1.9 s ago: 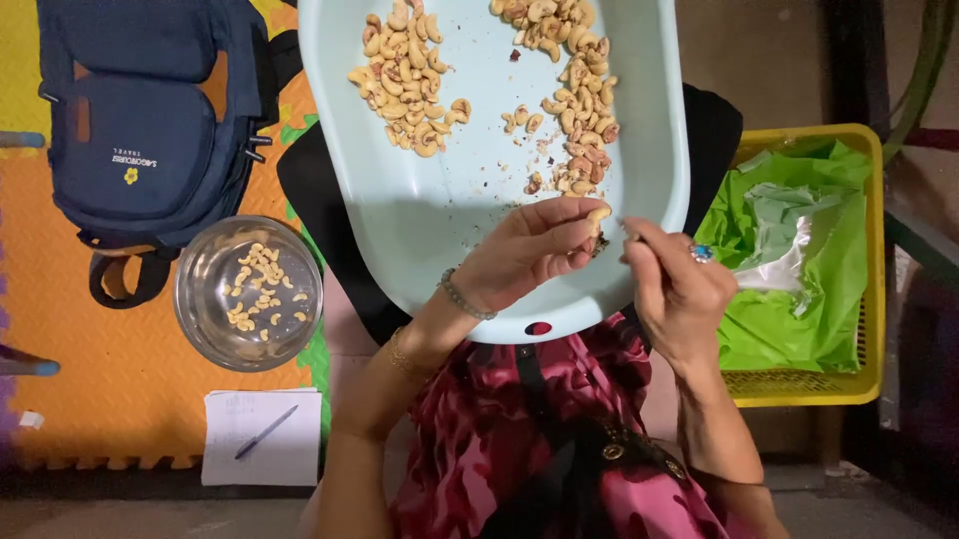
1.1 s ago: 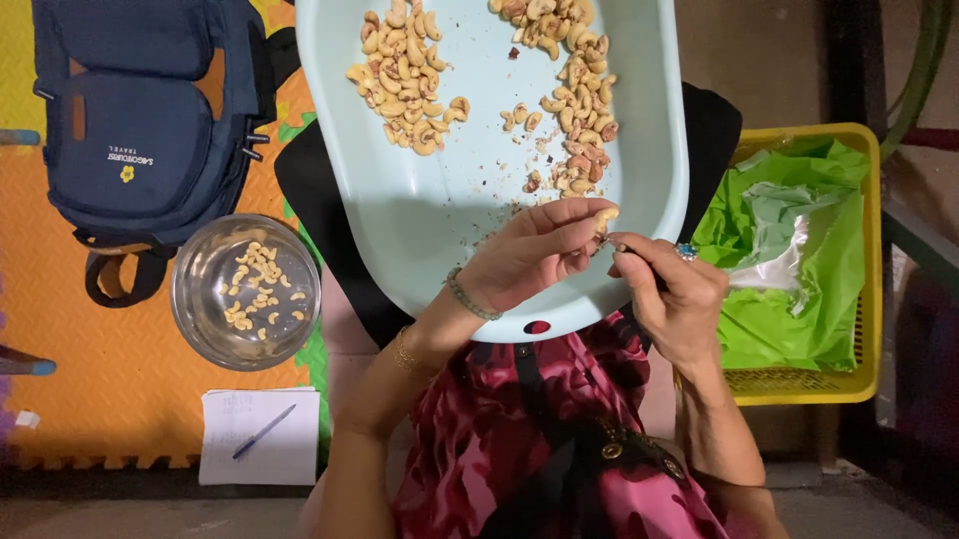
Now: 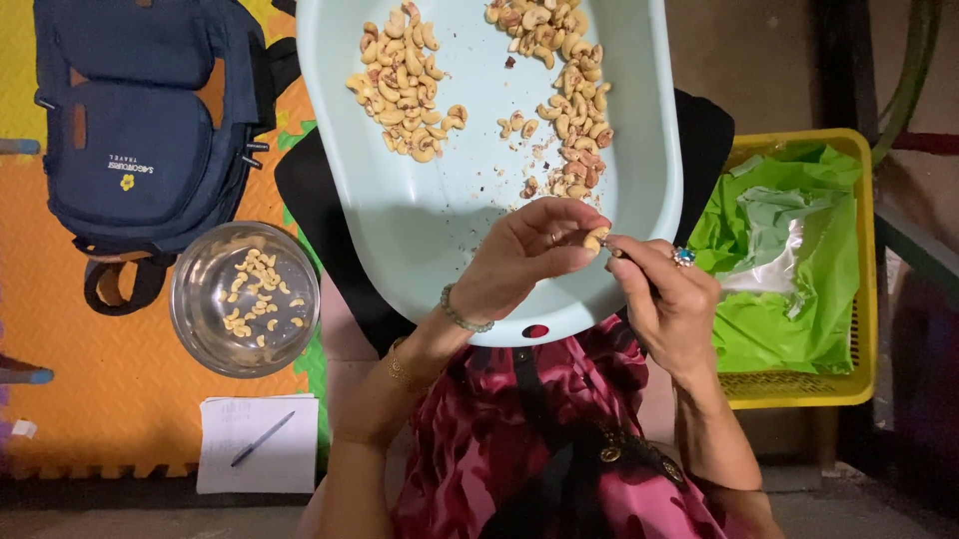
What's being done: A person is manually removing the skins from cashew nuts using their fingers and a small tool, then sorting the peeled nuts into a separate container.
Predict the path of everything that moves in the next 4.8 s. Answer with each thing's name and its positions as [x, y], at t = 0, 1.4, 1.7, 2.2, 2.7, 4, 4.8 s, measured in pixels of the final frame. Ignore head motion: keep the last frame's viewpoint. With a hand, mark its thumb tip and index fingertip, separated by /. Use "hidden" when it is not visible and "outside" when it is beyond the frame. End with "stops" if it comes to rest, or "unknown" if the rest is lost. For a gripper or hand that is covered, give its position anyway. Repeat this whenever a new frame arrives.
small black-handled peeling knife: [616, 252] [610, 259] [609, 259] [596, 254] stops
cashew nut: [595, 238] [586, 244] [586, 244] [573, 247] [572, 248] [583, 244] [576, 248]
left hand: [583, 257]/[593, 216] [577, 269]/[572, 209] [577, 270]/[566, 213] [562, 269]/[550, 220] [561, 268]/[548, 219] [575, 270]/[580, 233] [575, 275]/[575, 245]
right hand: [617, 258]/[609, 241] [614, 266]/[604, 253] [611, 267]/[600, 253] [609, 257]/[601, 250] [595, 267]/[591, 254] [603, 267]/[599, 257] [601, 262]/[599, 253]

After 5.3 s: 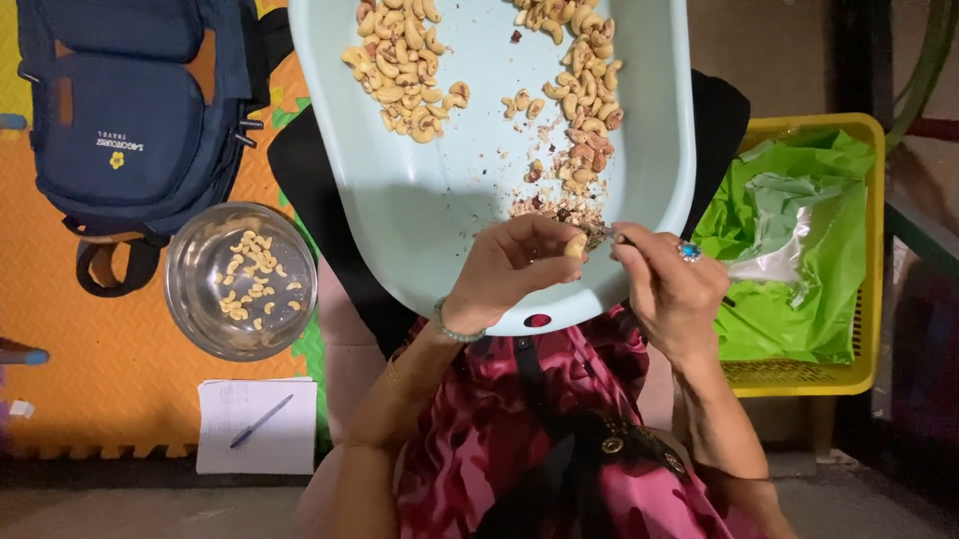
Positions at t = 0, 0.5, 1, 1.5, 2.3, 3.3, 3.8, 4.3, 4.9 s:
small black-handled peeling knife: [617, 238] [601, 252] [595, 249] [623, 233] [609, 241] [598, 242] [606, 244] [605, 243] [597, 240]
cashew nut: [575, 246] [576, 241] [574, 242] [578, 244] [586, 241] [576, 227] stops
left hand: [575, 271]/[577, 241] [572, 261]/[578, 236] [565, 251]/[574, 236] [570, 254]/[579, 238] [572, 246]/[588, 228] [571, 244]/[580, 225] [572, 240]/[575, 217] stops
right hand: [619, 242]/[617, 235] [610, 261]/[606, 252] [602, 253]/[601, 243] [623, 238]/[618, 232] [610, 249]/[605, 225] [605, 251]/[596, 229] [609, 251]/[598, 233] [611, 253]/[601, 232] [596, 244]/[587, 232]

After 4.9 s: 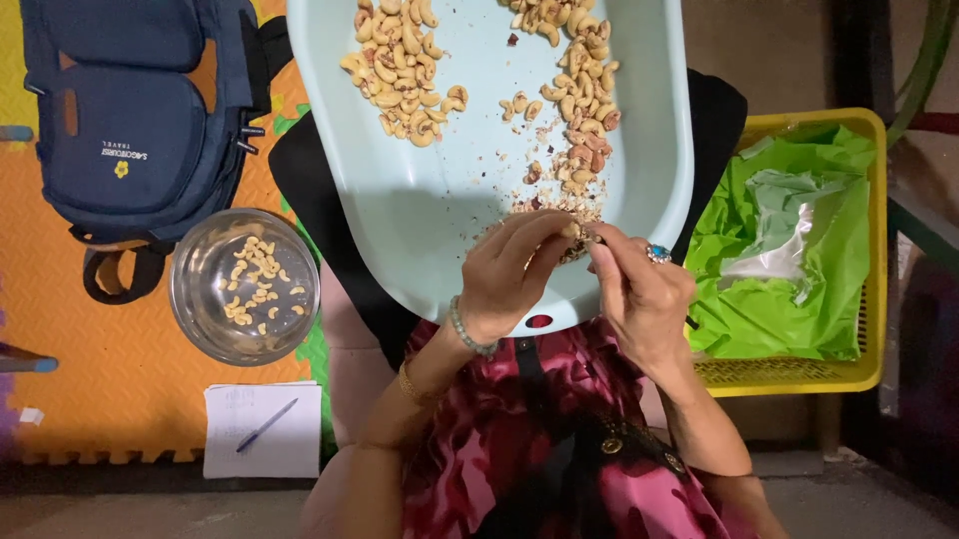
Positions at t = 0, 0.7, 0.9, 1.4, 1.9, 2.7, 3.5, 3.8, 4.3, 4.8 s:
small black-handled peeling knife: [593, 238] [614, 247] [614, 253] [595, 253] [591, 262] [586, 269] [572, 266] [588, 261] [586, 268] [586, 269]
cashew nut: [571, 231] [569, 242] [566, 241] [567, 239] [572, 239] [568, 251] [560, 249] [559, 247] [568, 249] [570, 254]
left hand: [565, 233]/[569, 213] [560, 249]/[570, 222] [555, 251]/[566, 225] [568, 264]/[577, 221] [566, 261]/[580, 218] [562, 271]/[574, 227] [557, 271]/[566, 229] [560, 270]/[569, 229] [565, 272]/[575, 230] [567, 277]/[577, 234]
right hand: [593, 243]/[583, 231] [576, 252]/[580, 235] [574, 262]/[578, 247] [588, 255]/[575, 242] [603, 273]/[586, 258] [595, 275]/[581, 264] [588, 266]/[582, 253] [596, 271]/[588, 255] [601, 277]/[590, 265] [600, 278]/[587, 267]

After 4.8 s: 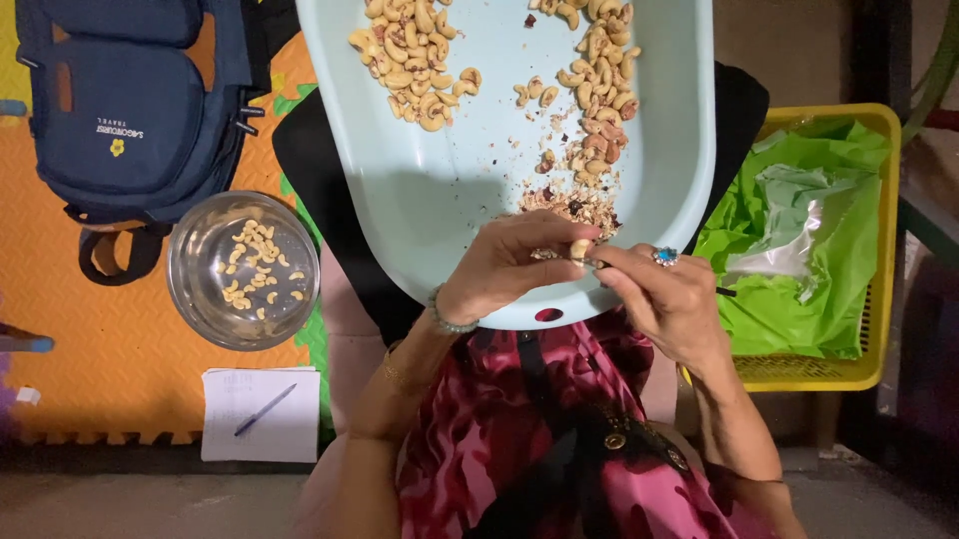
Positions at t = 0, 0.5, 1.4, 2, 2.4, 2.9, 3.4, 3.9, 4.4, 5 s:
small black-handled peeling knife: [595, 264] [583, 259] [601, 238] [621, 225] [649, 201] [637, 204] [617, 213] [630, 205] [629, 217] [643, 215]
cashew nut: [580, 249] [553, 250] hidden hidden hidden hidden hidden hidden hidden hidden
cashew nut: hidden hidden hidden hidden [607, 189] [589, 196] [595, 196] [597, 196] [607, 196] [613, 215]
left hand: [576, 271]/[587, 228] [553, 274]/[559, 232] [535, 135]/[539, 114] [584, 99]/[593, 91] [597, 189]/[611, 165] [587, 224]/[582, 186] [593, 214]/[586, 185] [595, 218]/[587, 191] [603, 218]/[598, 184] [597, 234]/[602, 200]
right hand: [609, 273]/[595, 261] [600, 264]/[591, 249] [604, 249]/[598, 239] [623, 237]/[625, 218] [618, 207]/[635, 170] [634, 208]/[621, 180] [621, 226]/[609, 202] [638, 214]/[622, 195] [632, 221]/[618, 201] [630, 224]/[629, 202]

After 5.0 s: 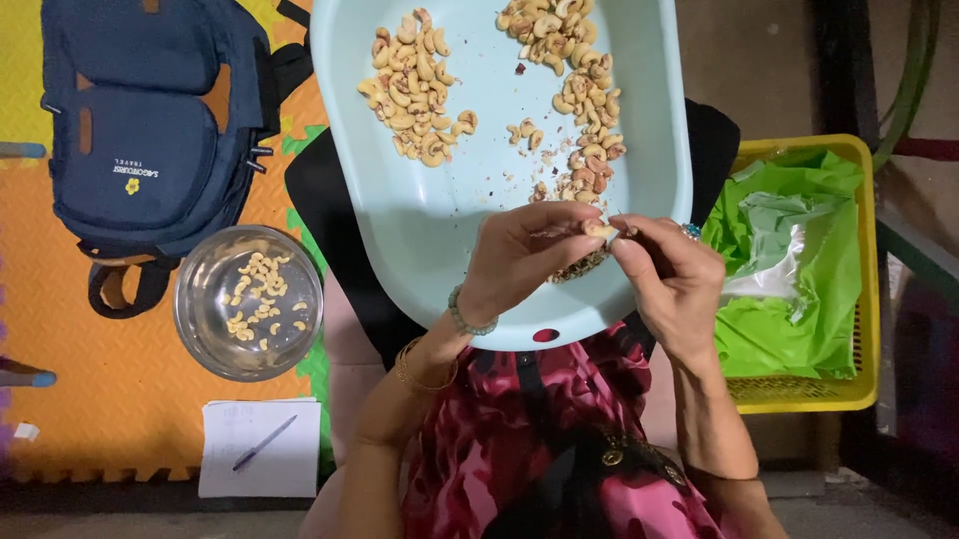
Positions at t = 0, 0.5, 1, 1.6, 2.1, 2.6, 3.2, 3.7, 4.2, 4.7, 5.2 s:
small black-handled peeling knife: [629, 232] [613, 236] [603, 240] [603, 229] [603, 241] [603, 242] [612, 228] [603, 243] [605, 246] [616, 235] [617, 242]
cashew nut: [601, 232] [586, 217] [589, 223] [584, 230] [591, 227] [593, 227] [588, 246] [581, 240] [581, 239] [582, 235] [594, 231]
left hand: [586, 250]/[590, 219] [582, 240]/[586, 206] [582, 248]/[582, 218] [580, 254]/[581, 229] [584, 247]/[581, 222] [582, 245]/[578, 226] [580, 260]/[578, 247] [579, 253]/[573, 234] [580, 254]/[578, 236] [575, 257]/[575, 237] [589, 251]/[586, 225]
right hand: [617, 240]/[615, 220] [622, 249]/[609, 228] [612, 246]/[600, 232] [614, 237]/[610, 223] [616, 251]/[610, 238] [616, 250]/[612, 239] [619, 235]/[620, 228] [611, 251]/[608, 242] [615, 253]/[610, 243] [624, 240]/[616, 230] [622, 249]/[611, 237]

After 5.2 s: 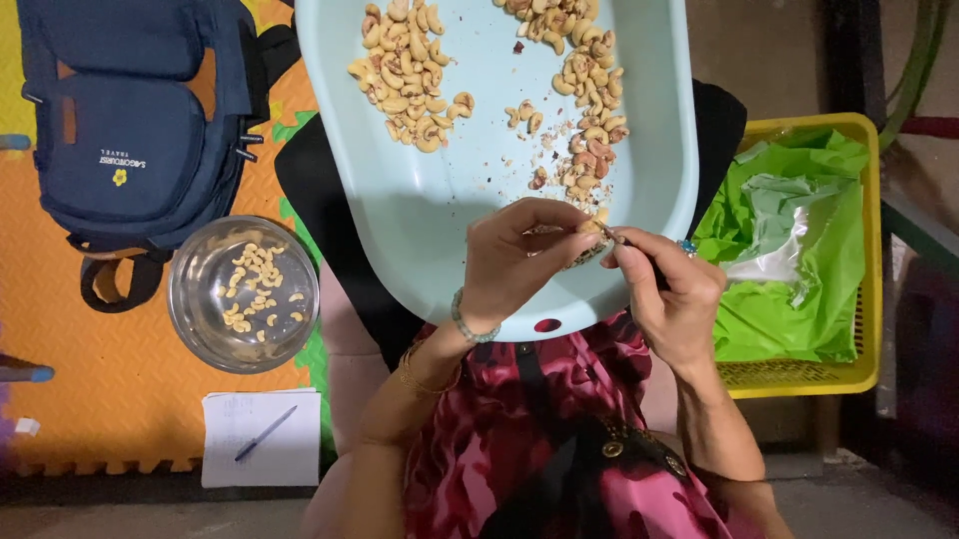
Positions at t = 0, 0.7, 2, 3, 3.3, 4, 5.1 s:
small black-handled peeling knife: [616, 237] [633, 245] [610, 248] [612, 238] [604, 242] [596, 249] [604, 255]
left hand: [588, 246]/[584, 220] [587, 249]/[593, 220] [587, 257]/[590, 216] [571, 253]/[578, 218] [578, 254]/[588, 216] [575, 257]/[581, 222] [564, 237]/[578, 208]
right hand: [621, 243]/[610, 231] [611, 258]/[621, 247] [619, 255]/[603, 234] [619, 240]/[604, 227] [612, 244]/[595, 231] [607, 255]/[596, 244] [608, 262]/[594, 249]

